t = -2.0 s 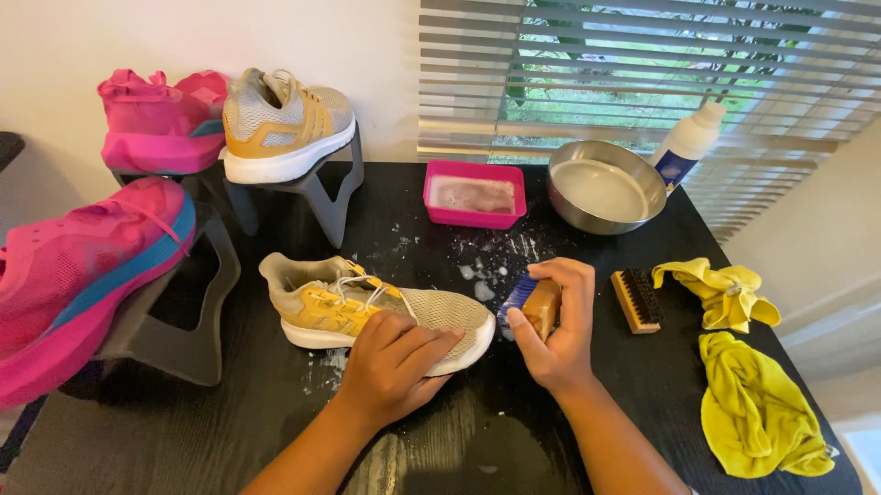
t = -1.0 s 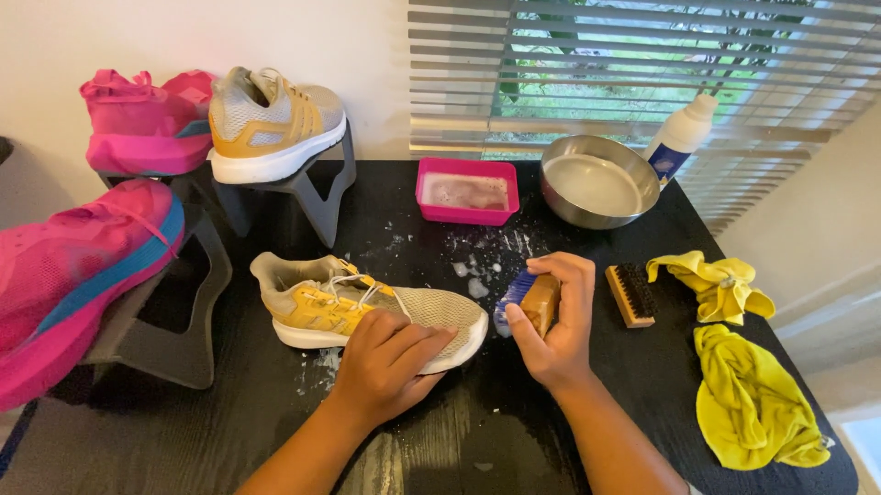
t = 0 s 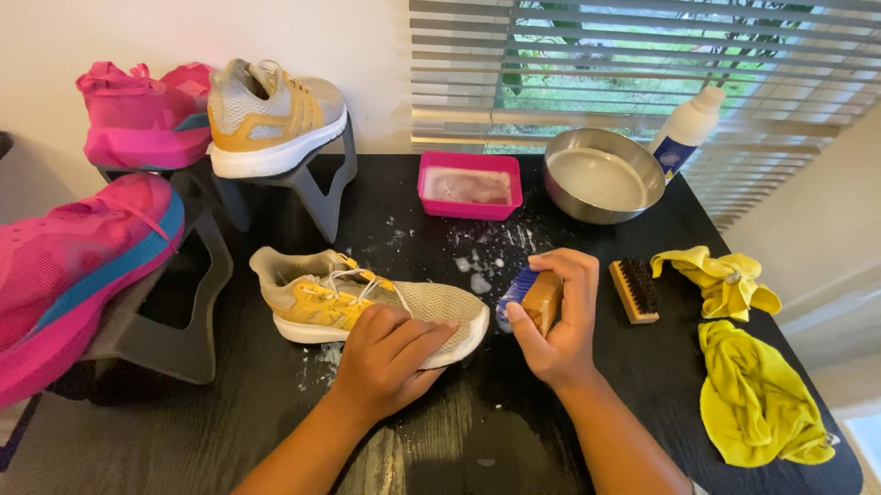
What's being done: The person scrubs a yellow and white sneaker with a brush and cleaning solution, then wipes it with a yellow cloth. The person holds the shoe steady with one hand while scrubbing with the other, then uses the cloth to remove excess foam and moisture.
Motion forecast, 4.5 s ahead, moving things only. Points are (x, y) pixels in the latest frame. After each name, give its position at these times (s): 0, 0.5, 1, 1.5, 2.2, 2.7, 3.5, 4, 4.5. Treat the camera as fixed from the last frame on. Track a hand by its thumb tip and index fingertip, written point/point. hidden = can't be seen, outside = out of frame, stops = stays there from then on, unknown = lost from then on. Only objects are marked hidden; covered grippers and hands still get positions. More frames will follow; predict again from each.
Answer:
yellow and white sneaker: (366, 304) (368, 304) (366, 304) (368, 302) (366, 302) (363, 301) (367, 282) (373, 283) (369, 277)
wooden brush with blue bristles: (534, 300) (538, 301) (537, 302) (497, 349) (493, 351) (505, 322) (525, 270) (504, 297) (509, 297)
left hand: (452, 350)/(450, 326) (452, 350)/(449, 327) (449, 349)/(451, 325) (452, 356)/(453, 325) (451, 348)/(448, 321) (447, 334)/(445, 325) (456, 291)/(453, 282) (461, 307)/(459, 294) (453, 295)/(450, 278)
right hand: (514, 301)/(534, 265) (516, 303)/(536, 266) (516, 308)/(533, 267) (465, 383)/(472, 349) (461, 393)/(466, 357) (479, 339)/(484, 314) (516, 271)/(505, 254) (476, 324)/(480, 294) (463, 308)/(467, 295)

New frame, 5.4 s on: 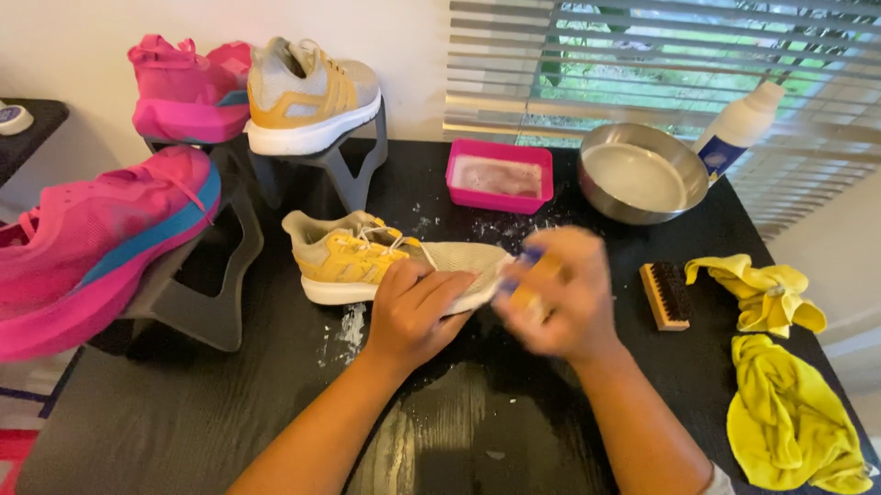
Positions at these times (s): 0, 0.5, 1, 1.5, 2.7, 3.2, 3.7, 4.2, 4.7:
wooden brush with blue bristles: (531, 281) (567, 264) (529, 299) (563, 280) (553, 274) (515, 308) (540, 282) (504, 312) (550, 271)
left hand: (478, 286)/(471, 279) (473, 289)/(468, 281) (476, 296)/(470, 286) (482, 303)/(475, 289) (473, 294)/(470, 287) (473, 297)/(473, 283) (472, 294)/(470, 282) (470, 307)/(469, 283) (478, 315)/(463, 304)
right hand: (497, 299)/(506, 274) (542, 291)/(549, 247) (515, 329)/(509, 280) (574, 289)/(547, 256) (533, 261)/(538, 259) (469, 342)/(475, 324) (503, 279)/(550, 271) (449, 347)/(475, 328) (543, 262)/(540, 250)

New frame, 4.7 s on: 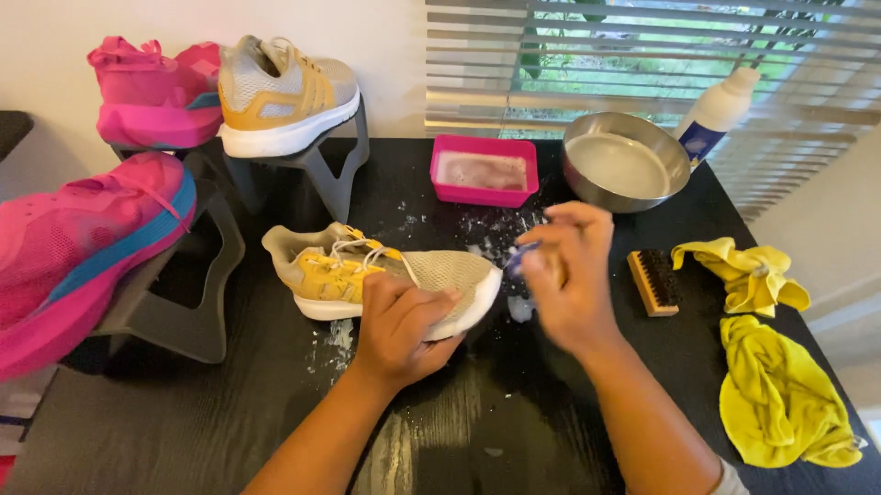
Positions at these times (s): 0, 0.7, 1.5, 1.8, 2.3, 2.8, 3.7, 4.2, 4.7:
wooden brush with blue bristles: (538, 263) (531, 276) (546, 264) (561, 264) (528, 300) (565, 269) (563, 262) (528, 295) (551, 262)
left hand: (467, 311)/(452, 301) (481, 334)/(448, 316) (485, 319)/(467, 305) (483, 308)/(470, 299) (477, 305)/(469, 293) (474, 303)/(466, 293) (475, 302)/(468, 296) (473, 300)/(468, 294) (464, 294)/(458, 287)
right hand: (531, 253)/(527, 241) (555, 258)/(521, 266) (529, 265)/(534, 237) (526, 263)/(552, 231) (488, 321)/(511, 279) (532, 261)/(563, 237) (534, 255)/(557, 224) (499, 307)/(512, 271) (529, 257)/(541, 232)

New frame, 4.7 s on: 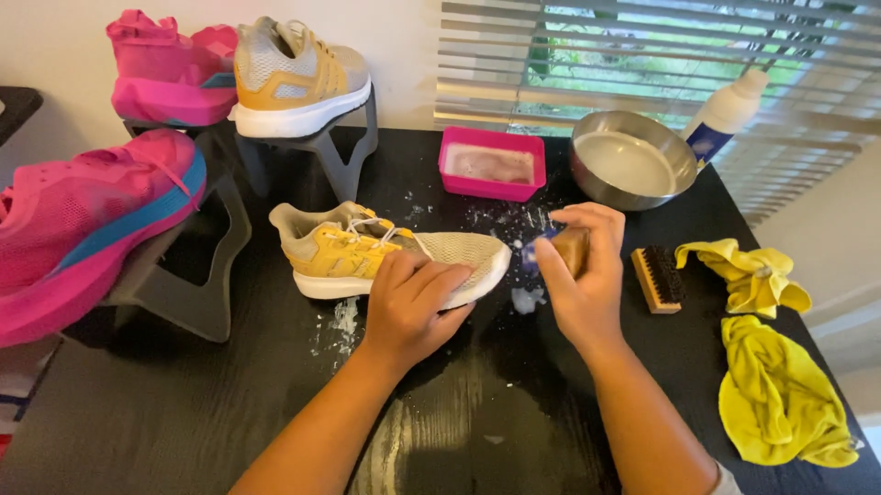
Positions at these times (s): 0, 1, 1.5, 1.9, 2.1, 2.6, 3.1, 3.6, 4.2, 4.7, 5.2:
wooden brush with blue bristles: (560, 252) (563, 262) (530, 280) (544, 272) (508, 294) (590, 250) (550, 286) (574, 264) (566, 262) (564, 281) (545, 277)
left hand: (472, 281)/(468, 273) (480, 287)/(476, 274) (481, 293)/(472, 270) (479, 289)/(474, 271) (475, 308)/(475, 271) (480, 292)/(474, 280) (489, 299)/(479, 293) (491, 300)/(483, 292) (487, 293)/(480, 288) (487, 298)/(480, 292) (480, 295)/(476, 279)
right hand: (538, 246)/(551, 222) (540, 251)/(543, 263) (476, 298)/(523, 274) (494, 278)/(548, 266) (453, 321)/(483, 311) (559, 252)/(608, 221) (519, 305)/(549, 265) (552, 260)/(565, 237) (539, 263)/(546, 237) (541, 341)/(531, 307) (490, 298)/(524, 285)

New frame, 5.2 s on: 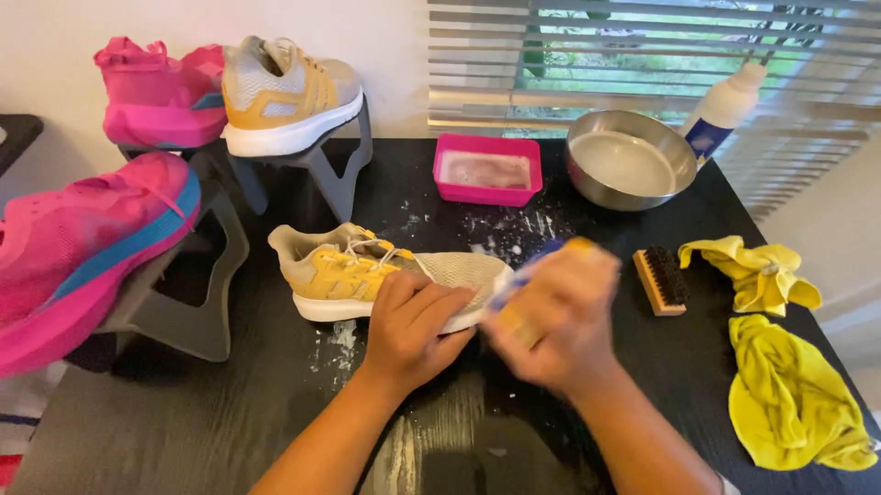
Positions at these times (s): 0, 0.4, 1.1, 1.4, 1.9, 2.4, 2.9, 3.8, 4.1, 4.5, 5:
wooden brush with blue bristles: (537, 289) (561, 277) (548, 262) (518, 270) (530, 277) (569, 265) (546, 296) (532, 299) (539, 303) (504, 318) (555, 284)
right hand: (482, 311)/(515, 298) (492, 310)/(534, 296) (533, 262)/(555, 236) (528, 254)/(527, 241) (557, 254)/(549, 232) (535, 258)/(567, 232) (524, 307)/(541, 261) (496, 340)/(514, 291) (495, 342)/(520, 297) (452, 346)/(459, 323) (515, 274)/(556, 233)

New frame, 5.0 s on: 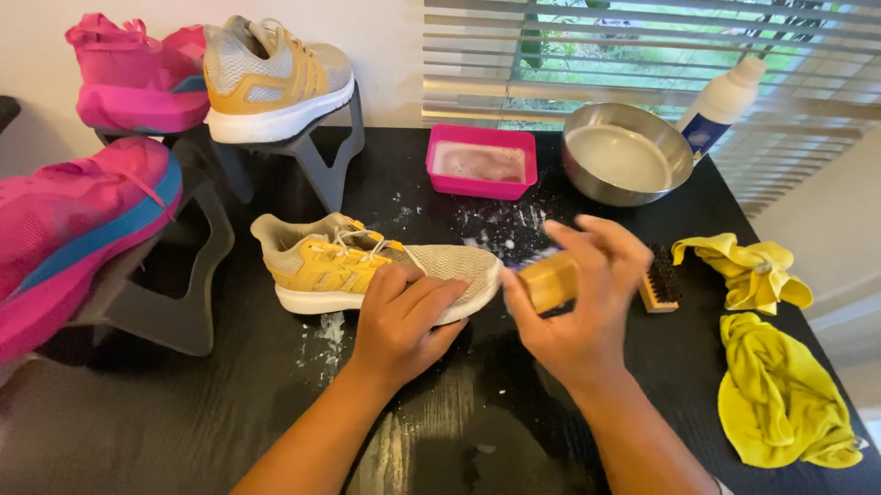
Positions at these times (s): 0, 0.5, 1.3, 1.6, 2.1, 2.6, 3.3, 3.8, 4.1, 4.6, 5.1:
yellow and white sneaker: (374, 268) (378, 268) (386, 281) (387, 281) (388, 282) (386, 281) (375, 277) (383, 282) (383, 283) (383, 284) (377, 286)
wooden brush with blue bristles: (548, 281) (489, 319) (525, 262) (520, 264) (540, 269) (545, 263) (548, 282) (565, 266) (550, 266) (513, 327) (563, 287)
left hand: (464, 300)/(461, 284) (458, 311)/(466, 287) (480, 309)/(473, 306) (479, 311)/(470, 308) (485, 319)/(474, 306) (484, 315)/(473, 304) (470, 303)/(463, 294) (478, 309)/(469, 303) (478, 313)/(472, 304) (474, 339)/(467, 294) (474, 308)/(464, 293)
right hand: (507, 270)/(550, 228) (437, 349)/(440, 328) (538, 257)/(529, 222) (545, 253)/(511, 242) (590, 241)/(535, 240) (552, 252)/(532, 233) (514, 320)/(515, 301) (542, 253)/(530, 231) (540, 258)/(528, 238) (456, 385)/(485, 345) (510, 287)/(560, 258)

